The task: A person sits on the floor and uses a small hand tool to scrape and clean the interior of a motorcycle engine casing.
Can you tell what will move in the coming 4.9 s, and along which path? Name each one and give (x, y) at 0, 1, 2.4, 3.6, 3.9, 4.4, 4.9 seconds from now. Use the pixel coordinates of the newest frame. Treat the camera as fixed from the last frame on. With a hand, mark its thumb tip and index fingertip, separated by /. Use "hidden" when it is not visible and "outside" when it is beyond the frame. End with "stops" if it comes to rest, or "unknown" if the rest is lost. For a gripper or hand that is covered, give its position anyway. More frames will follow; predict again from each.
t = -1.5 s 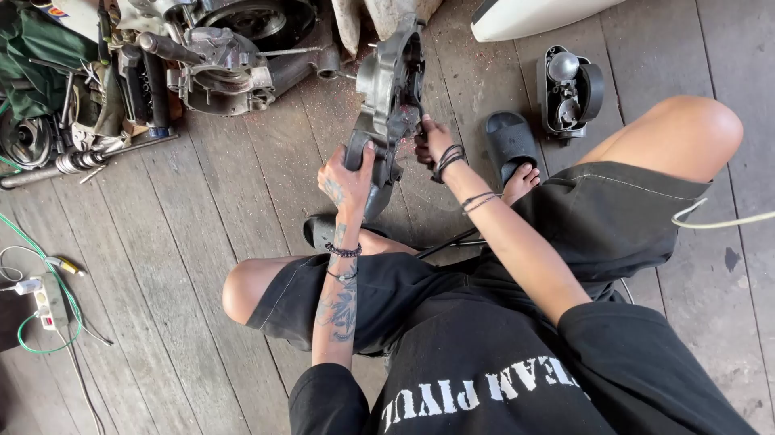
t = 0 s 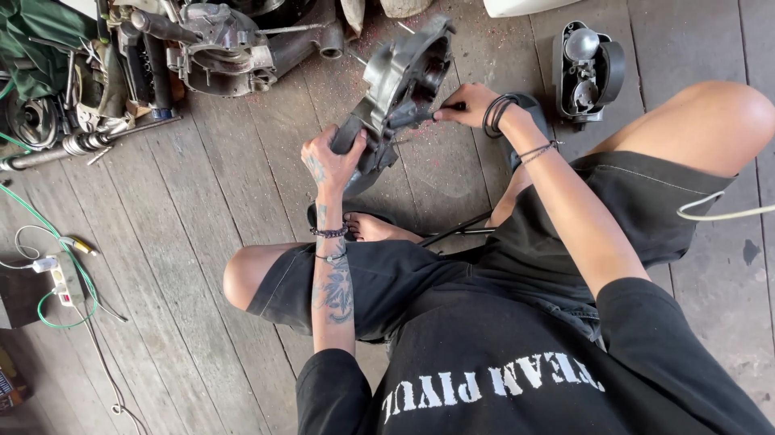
small black cleaning brush: (451, 109) (443, 125) (438, 110) (448, 120) (439, 111) (442, 125) (425, 121)
right hand: (439, 115)/(449, 121) (442, 127)/(449, 129) (444, 117)/(451, 112) (458, 123)/(464, 124) (444, 110)/(450, 114) (444, 123)/(449, 133) (426, 125)/(430, 128)

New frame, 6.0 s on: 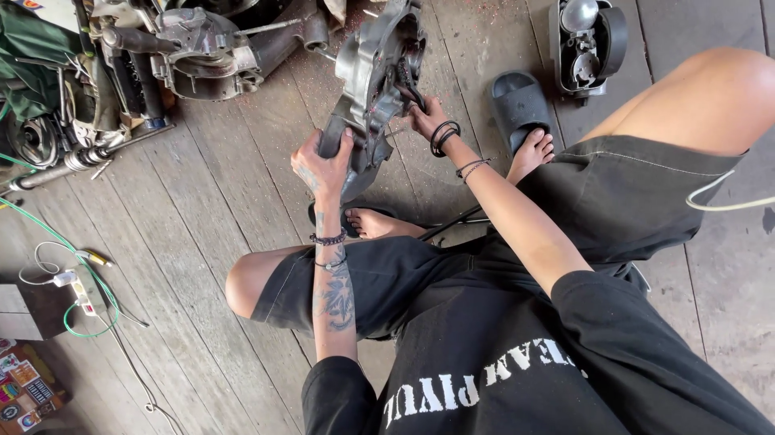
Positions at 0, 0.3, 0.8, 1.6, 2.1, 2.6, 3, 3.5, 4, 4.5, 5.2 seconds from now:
grey metal engine casing half: (371, 89) (371, 90) (377, 88) (376, 91) (379, 91) (387, 93) (380, 92) stops
small black cleaning brush: (419, 101) (425, 92) (420, 97) (419, 119) (426, 104) (435, 109) (440, 100) (425, 118) (426, 109) (425, 106) (433, 111)
right hand: (410, 110)/(399, 106) (413, 108)/(422, 103) (412, 110)/(400, 97) (414, 130)/(413, 136) (539, 129)/(543, 131) (432, 119)/(427, 108) (538, 129)/(544, 131) (413, 124)/(413, 130) (425, 124)/(414, 97) (434, 110)/(445, 113) (417, 117)/(425, 122)

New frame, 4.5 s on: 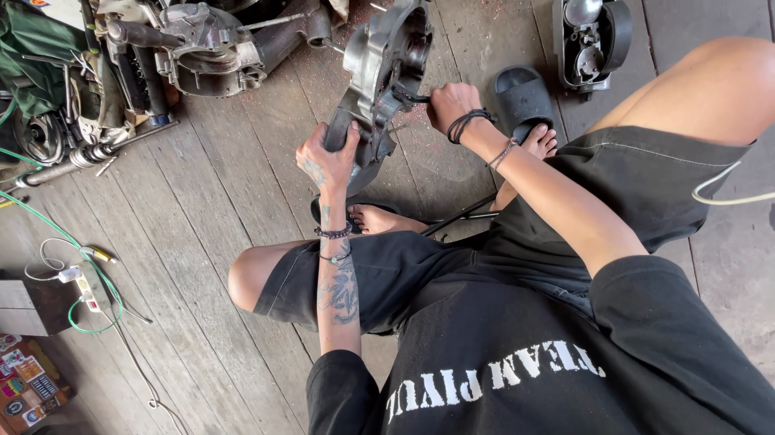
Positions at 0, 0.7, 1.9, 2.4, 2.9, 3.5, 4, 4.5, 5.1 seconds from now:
small black cleaning brush: (426, 100) (435, 105) (421, 108) (421, 112) (401, 162) (415, 136) (424, 124) stops
right hand: (436, 105)/(447, 107) (419, 111)/(427, 117) (398, 105)/(407, 124) (396, 111)/(405, 131) (390, 162)/(384, 137) (402, 136)/(392, 125) (419, 129)/(397, 121) (414, 142)/(392, 128) (413, 142)/(389, 125)

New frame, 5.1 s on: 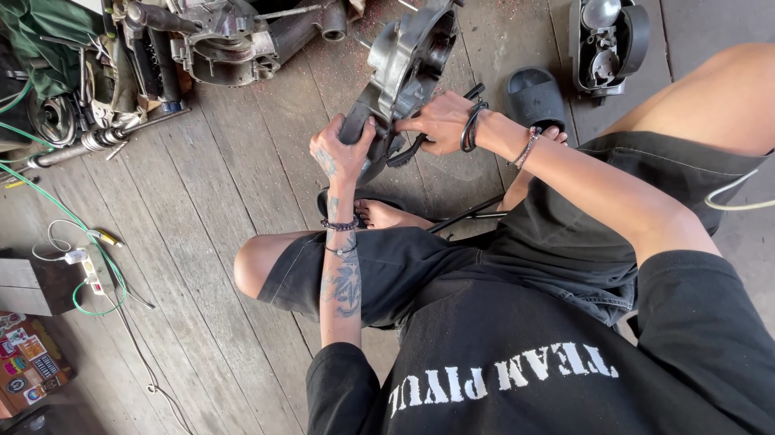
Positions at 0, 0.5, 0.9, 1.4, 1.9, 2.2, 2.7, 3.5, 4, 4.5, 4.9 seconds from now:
grey metal engine casing half: (397, 76) (396, 77) (390, 81) (389, 78) (392, 77) (390, 79) (387, 78) stops
small black cleaning brush: (432, 127) (436, 145) (426, 98) (436, 102) (433, 91) (424, 101) (449, 65) (436, 67) (433, 65) (418, 89) (432, 75)
right hand: (423, 141)/(400, 122) (424, 152)/(409, 137) (548, 121)/(554, 128) (419, 103)/(422, 108) (414, 103)/(426, 100) (407, 102)/(418, 103) (439, 64)/(449, 63) (427, 62)/(433, 67) (434, 69)/(439, 76) (411, 73)/(412, 86) (420, 65)/(426, 76)

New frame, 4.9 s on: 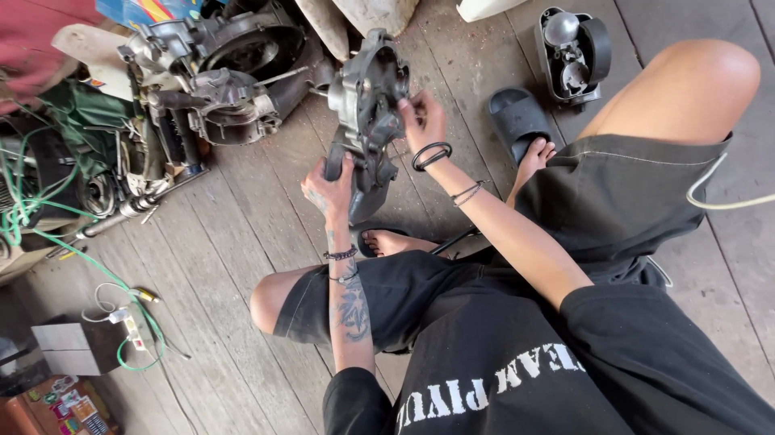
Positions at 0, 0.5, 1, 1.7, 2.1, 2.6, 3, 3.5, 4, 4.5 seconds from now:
small black cleaning brush: (412, 109) (394, 113) (390, 111) (378, 127) (392, 132) (387, 128) (401, 105) (416, 97) (414, 97) (407, 99)
right hand: (400, 102)/(406, 110) (383, 108)/(386, 116) (376, 108)/(378, 120) (366, 117)/(372, 127) (378, 132)/(387, 135) (373, 128)/(384, 132) (384, 96)/(395, 102) (412, 99)/(421, 100) (404, 92)/(410, 100) (402, 97)/(412, 101)

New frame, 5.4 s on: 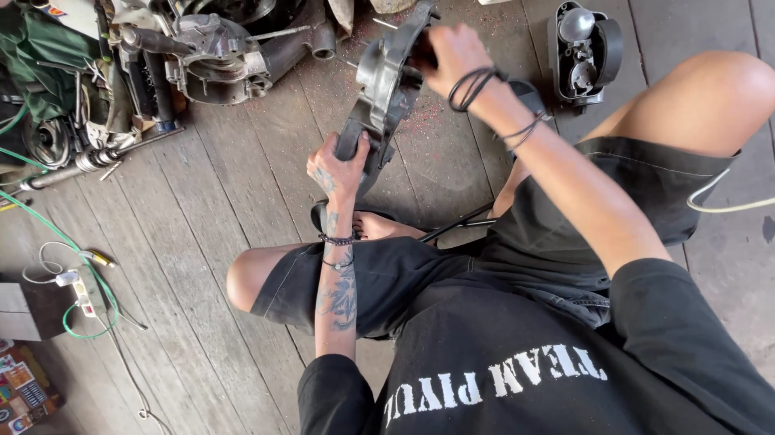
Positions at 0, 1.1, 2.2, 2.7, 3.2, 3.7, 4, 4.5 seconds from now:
grey metal engine casing half: (381, 92) (372, 87) (374, 97) (355, 85) (351, 63) (335, 62) (330, 79) (355, 76)
small black cleaning brush: (427, 54) (420, 103) (400, 149) (385, 146) (382, 135) (375, 139) (368, 146) (423, 119)
left hand: (362, 131)/(341, 157) (350, 127)/(335, 151) (354, 131)/(334, 159) (340, 127)/(322, 151) (337, 112)/(320, 138) (326, 109)/(312, 132) (312, 113)/(304, 125) (311, 73)/(299, 76)
right hand: (426, 65)/(425, 52) (421, 101)/(425, 101) (396, 152)/(406, 154) (387, 149)/(398, 152) (367, 137)/(370, 114) (369, 150)/(355, 117) (369, 152)/(356, 136) (418, 126)/(429, 123)

